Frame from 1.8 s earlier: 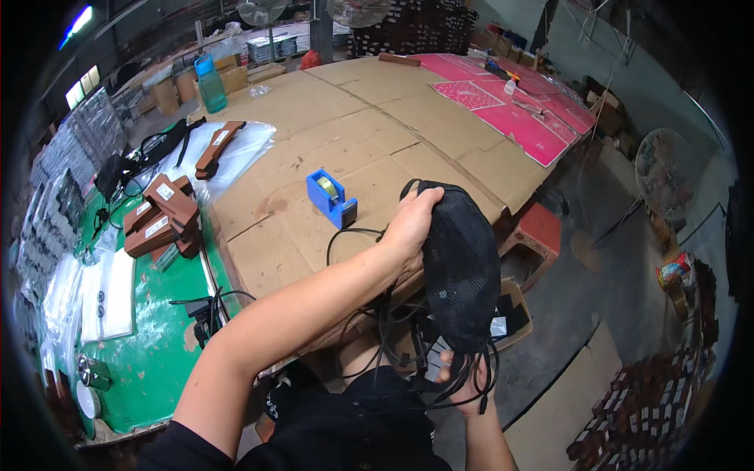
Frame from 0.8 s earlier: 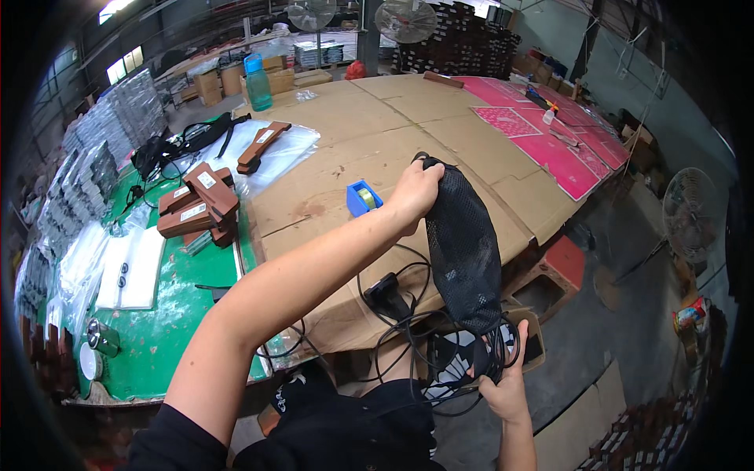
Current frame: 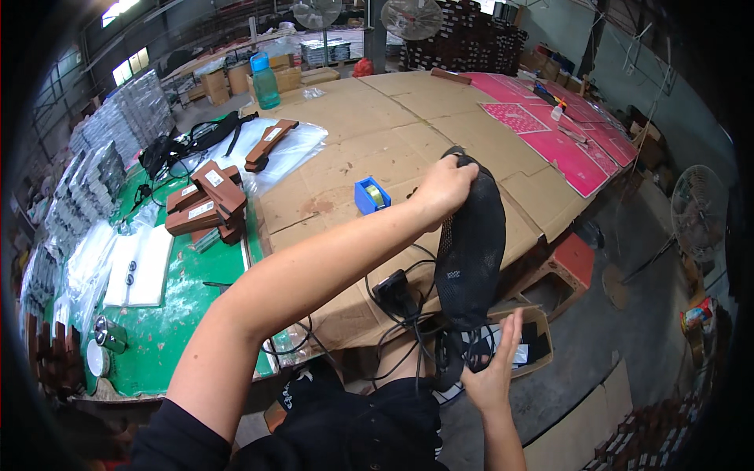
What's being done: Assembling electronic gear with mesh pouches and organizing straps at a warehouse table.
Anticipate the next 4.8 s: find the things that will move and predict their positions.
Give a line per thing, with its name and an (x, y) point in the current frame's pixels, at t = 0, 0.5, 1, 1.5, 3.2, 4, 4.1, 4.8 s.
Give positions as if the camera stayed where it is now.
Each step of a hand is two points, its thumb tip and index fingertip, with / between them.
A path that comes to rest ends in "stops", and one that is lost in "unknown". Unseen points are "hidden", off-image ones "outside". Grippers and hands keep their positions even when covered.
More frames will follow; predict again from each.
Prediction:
black mesh waist pouch with strap: (471, 247) (508, 263) (551, 330) (486, 372) (452, 381) (456, 412) (458, 414) hidden
left hand: (471, 167)/(466, 171) (551, 196)/(540, 192) (579, 315)/(573, 303) (494, 372)/(513, 363) (295, 419)/(295, 417) outside outside outside
right hand: (460, 363)/(516, 312) (525, 305)/(517, 303) (516, 325)/(508, 319) (514, 404)/(522, 389) (520, 406)/(501, 408) (460, 447)/(445, 458) (445, 421)/(433, 431) (424, 397)/(417, 406)

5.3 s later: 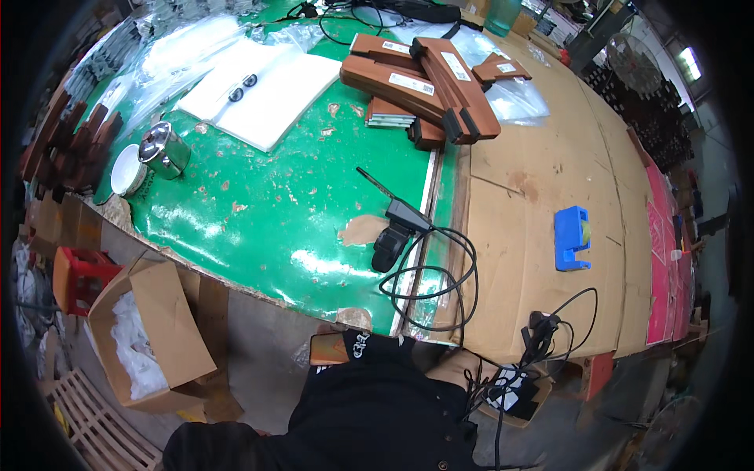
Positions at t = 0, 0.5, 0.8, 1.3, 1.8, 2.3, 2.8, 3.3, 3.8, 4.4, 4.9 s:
black mesh waist pouch with strap: hidden hidden hidden (287, 378) (299, 376) (349, 393) (307, 357) (505, 427) (496, 383) (399, 406) (403, 395)
left hand: (284, 415)/(281, 409) (292, 431)/(291, 425) (285, 456)/(288, 452) (292, 384)/(286, 397) (308, 376)/(309, 378) (363, 409)/(361, 403) (355, 361)/(347, 371) (459, 331)/(435, 365) (482, 371)/(475, 395) (490, 397)/(488, 388) (373, 401)/(374, 388)
right hand: (462, 408)/(448, 409) (490, 440)/(481, 436) (535, 463)/outside (558, 442)/(537, 469) (505, 426)/(497, 440) (502, 425)/(488, 434) (447, 462)/(450, 465) (476, 434)/(467, 427) (494, 399)/(478, 396) (412, 398)/(402, 399) (441, 380)/(421, 384)

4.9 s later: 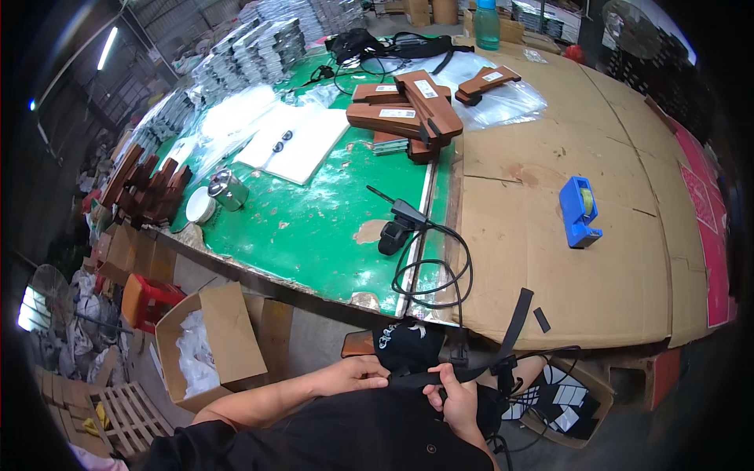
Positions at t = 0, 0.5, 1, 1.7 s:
black mesh waist pouch with strap: (415, 380) (483, 373) (272, 291) (331, 301)
left hand: (385, 385)/(392, 377) (328, 325)/(321, 323) (268, 284)/(271, 284) (336, 304)/(335, 290)
right hand: (448, 363)/(432, 370) (463, 368)/(453, 365) (507, 373)/(505, 359) (464, 372)/(471, 355)

